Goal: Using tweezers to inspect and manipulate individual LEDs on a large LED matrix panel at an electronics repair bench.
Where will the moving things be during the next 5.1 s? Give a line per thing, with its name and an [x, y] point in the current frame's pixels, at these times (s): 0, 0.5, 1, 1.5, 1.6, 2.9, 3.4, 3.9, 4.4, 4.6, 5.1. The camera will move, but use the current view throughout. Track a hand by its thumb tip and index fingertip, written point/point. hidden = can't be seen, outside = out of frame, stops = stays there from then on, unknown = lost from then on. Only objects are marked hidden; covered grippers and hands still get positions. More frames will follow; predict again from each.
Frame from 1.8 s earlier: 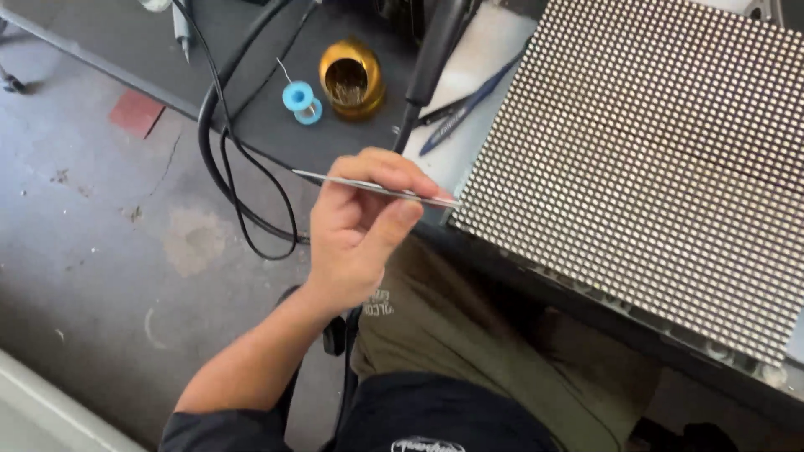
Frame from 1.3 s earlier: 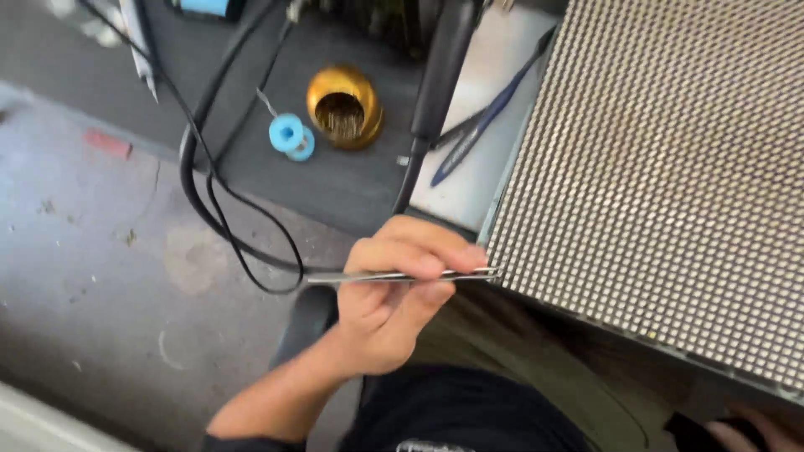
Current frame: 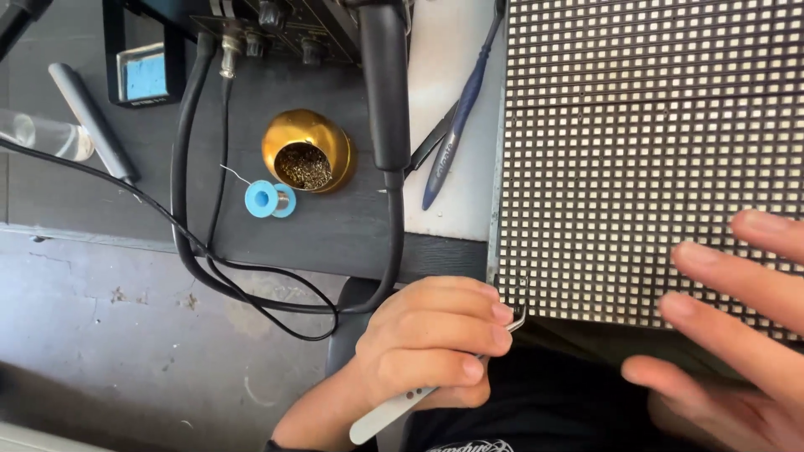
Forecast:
curved metal tweezers: [433, 383] [439, 385] [436, 376] [444, 389] [444, 388] [440, 378] [441, 376] [430, 367] [414, 365] [414, 366] [423, 354]
left hand: [488, 378]/[477, 369] [484, 362]/[482, 361] [483, 375]/[473, 362] [477, 357]/[480, 364] [478, 359]/[480, 363] [492, 366]/[472, 364] [487, 370]/[477, 359] [477, 349]/[458, 354] [470, 339]/[440, 358] [470, 340]/[442, 358] [478, 328]/[448, 344]
right hand: [628, 363]/[666, 300] [628, 340]/[642, 292] [635, 334]/[639, 291] [649, 325]/[636, 291] [651, 323]/[637, 291] [651, 332]/[639, 299] stops

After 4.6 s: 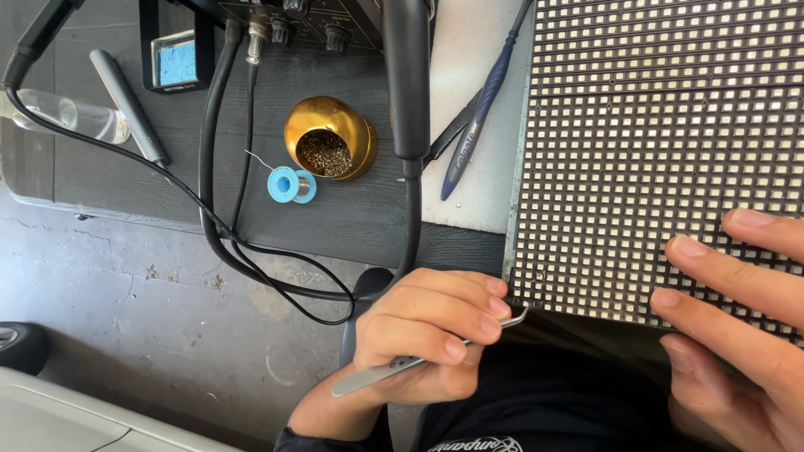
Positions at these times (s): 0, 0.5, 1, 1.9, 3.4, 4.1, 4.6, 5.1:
curved metal tweezers: [426, 358] [435, 346] [434, 334] [434, 337] [431, 328] [427, 313] [430, 326] [432, 325]
left hand: [484, 335]/[454, 351] [493, 323]/[461, 338] [484, 318]/[450, 330] [491, 316]/[453, 335] [476, 318]/[448, 324] [470, 314]/[437, 315] [475, 321]/[448, 325] [484, 312]/[451, 326]

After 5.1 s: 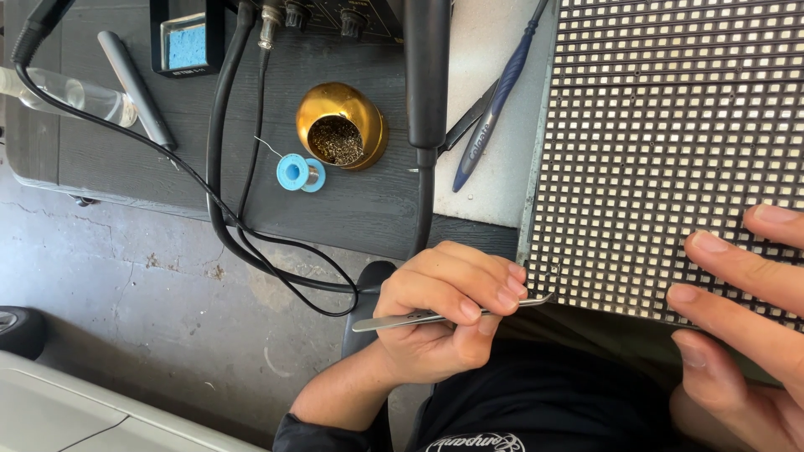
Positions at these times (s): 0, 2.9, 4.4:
curved metal tweezers: [450, 315] [443, 339] [444, 339]
left hand: [502, 303]/[470, 316] [490, 333]/[460, 343] [495, 334]/[467, 337]
right hand: [687, 334]/[684, 294] [718, 413]/[729, 394] [625, 382]/[633, 376]

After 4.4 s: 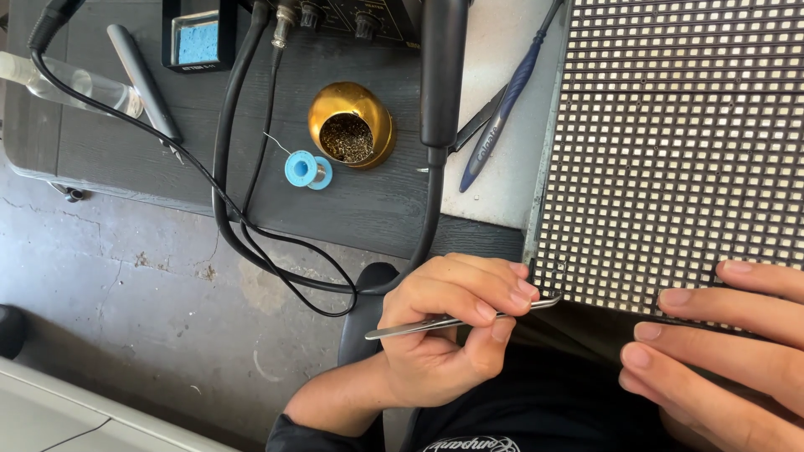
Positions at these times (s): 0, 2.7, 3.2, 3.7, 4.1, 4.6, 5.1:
curved metal tweezers: [460, 320] [526, 370] [546, 365] [548, 358] [553, 346] stops
left hand: [508, 316]/[484, 317] [563, 364]/[549, 352] [566, 359]/[573, 371] [570, 366]/[587, 367] [572, 361]/[591, 355] stops

